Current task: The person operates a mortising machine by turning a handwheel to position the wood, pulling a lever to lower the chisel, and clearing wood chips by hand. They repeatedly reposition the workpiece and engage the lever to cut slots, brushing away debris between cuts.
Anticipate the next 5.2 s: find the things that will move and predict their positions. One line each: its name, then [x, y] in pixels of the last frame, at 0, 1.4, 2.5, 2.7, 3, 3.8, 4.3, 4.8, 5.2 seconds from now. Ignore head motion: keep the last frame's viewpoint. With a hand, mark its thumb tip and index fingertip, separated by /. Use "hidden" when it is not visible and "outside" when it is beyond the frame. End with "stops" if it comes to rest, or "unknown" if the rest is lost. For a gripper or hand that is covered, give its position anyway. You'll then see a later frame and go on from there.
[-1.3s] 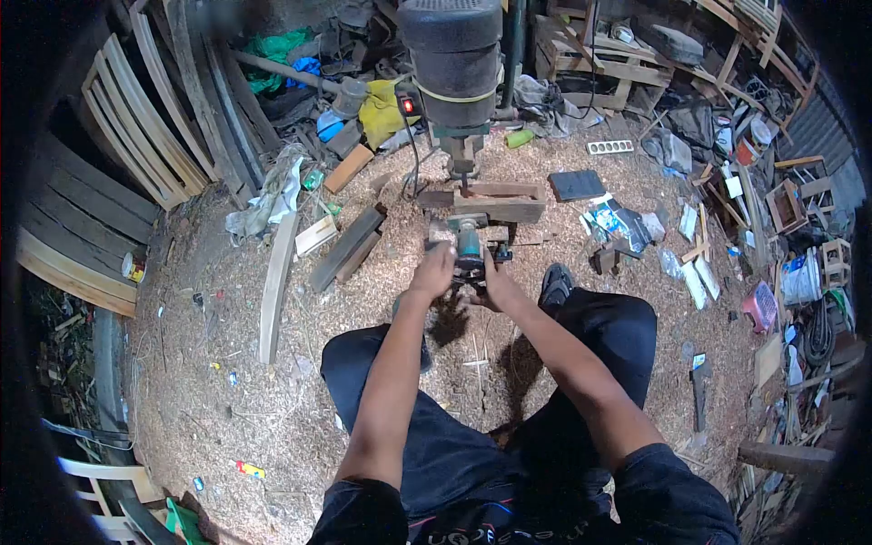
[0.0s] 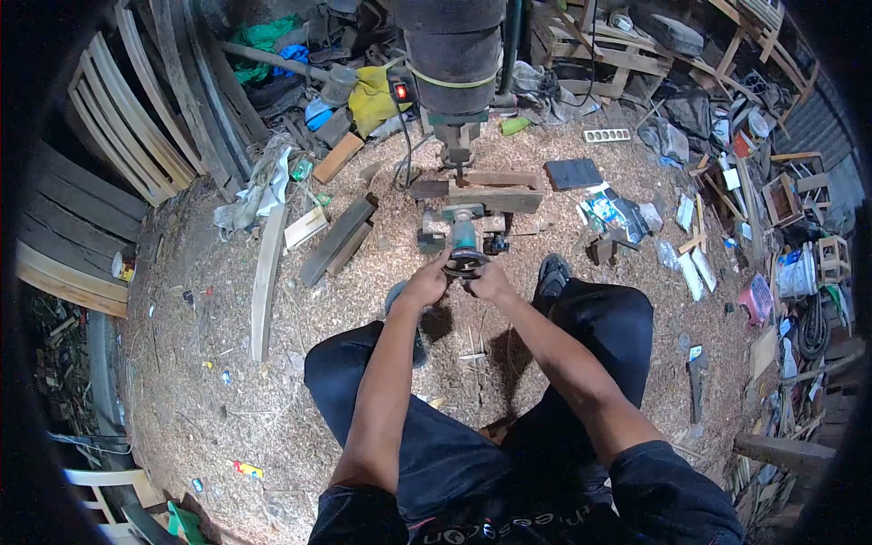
left hand: [442, 278]/[450, 245] [481, 289]/[443, 247] [472, 265]/[454, 245] [467, 261]/[454, 243] [468, 262]/[456, 243] [472, 239]/[465, 232] [467, 241]/[459, 225] stops
right hand: [464, 285]/[474, 282] [497, 264]/[495, 266] [480, 286]/[494, 260] [478, 287]/[489, 247] [482, 283]/[484, 253] [504, 259]/[517, 251] [511, 240]/[502, 247] [513, 244]/[494, 248] [499, 238]/[504, 239]

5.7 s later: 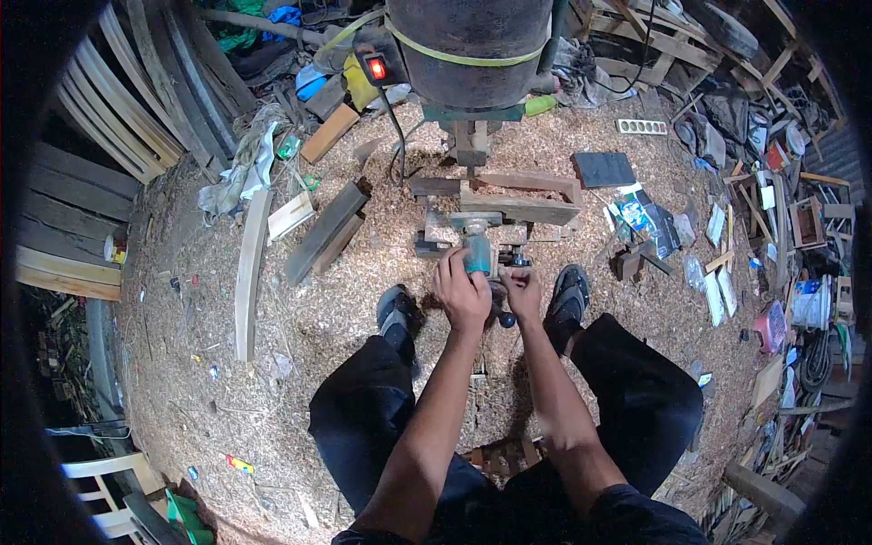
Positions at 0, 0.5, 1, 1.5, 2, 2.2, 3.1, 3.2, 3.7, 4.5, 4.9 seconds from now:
long teal feed lever: [555, 34] [555, 34] outside outside outside outside [549, 13] [549, 13] [549, 13] hidden hidden
left hand: [475, 269]/[464, 250] [477, 94]/[396, 37] outside outside unknown
right hand: [503, 273]/[513, 277] outside unknown

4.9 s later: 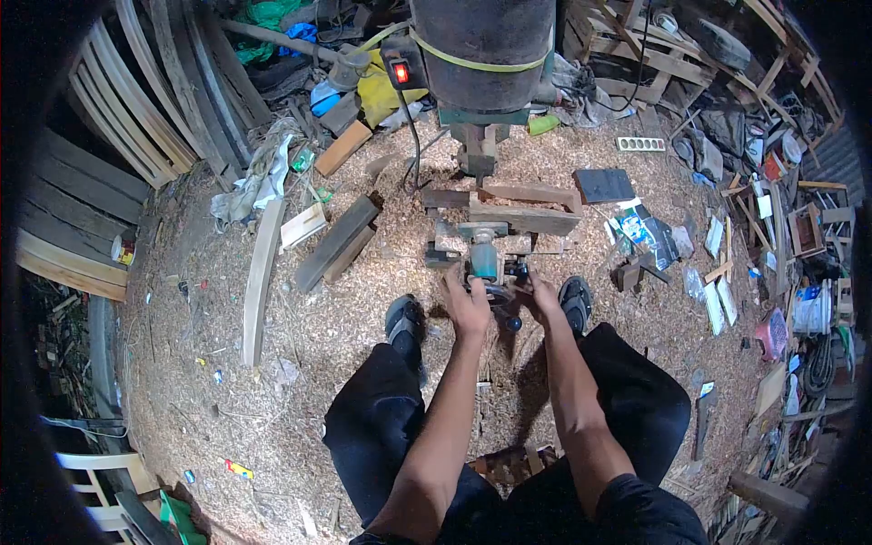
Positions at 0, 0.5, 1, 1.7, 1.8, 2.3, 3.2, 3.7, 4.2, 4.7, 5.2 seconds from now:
left hand: [472, 280]/[455, 264] [474, 278]/[457, 264] [474, 279]/[458, 265] [473, 280]/[458, 263] [474, 279]/[458, 263] [472, 279]/[458, 264] [475, 278]/[460, 264] [476, 280]/[461, 264] [475, 278]/[460, 264] [493, 266]/[476, 249] [494, 263]/[489, 255]
right hand: [527, 266]/[525, 272] [526, 263]/[530, 275] [538, 269]/[528, 276] [514, 275]/[534, 268] [518, 273]/[523, 271] [521, 267]/[519, 271] [512, 275]/[526, 277] [513, 274]/[528, 271] [521, 267]/[517, 271] [533, 267]/[513, 273] [524, 261]/[525, 270]

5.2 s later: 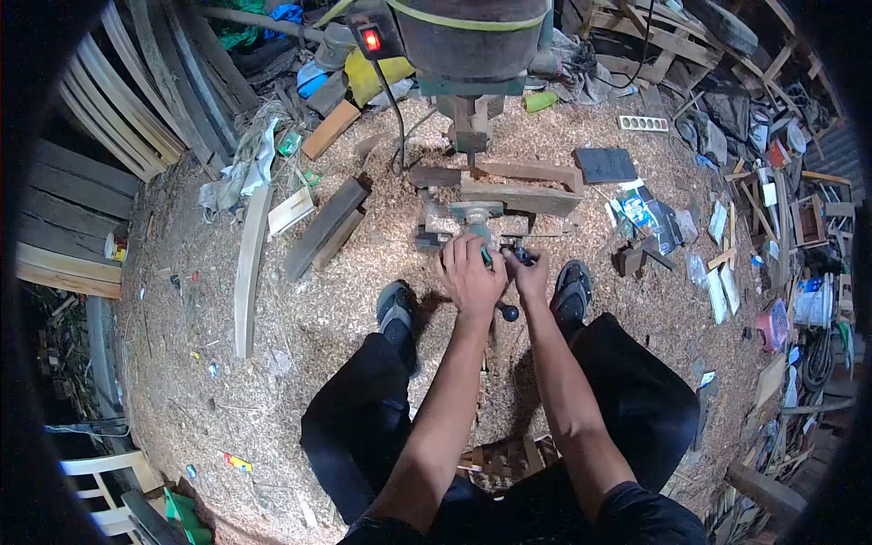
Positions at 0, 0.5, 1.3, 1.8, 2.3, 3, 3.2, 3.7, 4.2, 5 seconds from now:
black handwheel: [485, 277] hidden hidden hidden hidden hidden hidden hidden hidden [482, 307]
small black crank handle: [522, 255] [514, 253] [514, 253] [519, 253] [521, 255] [519, 254] [520, 255] [518, 256] [519, 257] [537, 282]
right hand: [521, 246]/[522, 255] [548, 243]/[532, 243] [567, 255]/[547, 248] [516, 253]/[514, 261] [509, 259]/[521, 258] [521, 249]/[521, 248] [513, 254]/[522, 258] [513, 253]/[520, 259] [516, 253]/[522, 256] outside

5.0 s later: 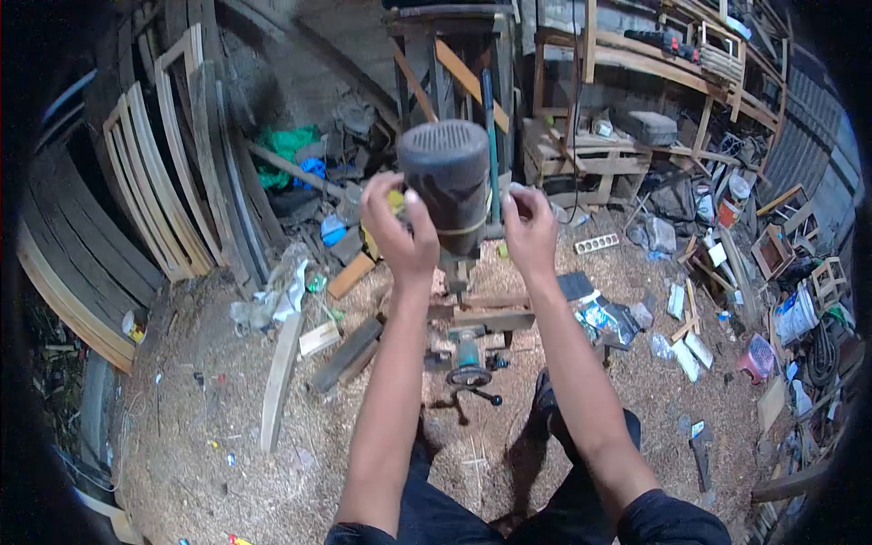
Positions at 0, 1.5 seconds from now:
long teal feed lever: [489, 129] [500, 172]
left hand: [415, 199]/[402, 184] [428, 150]/[440, 146]
right hand: [506, 201]/[513, 198] [510, 67]/[495, 92]

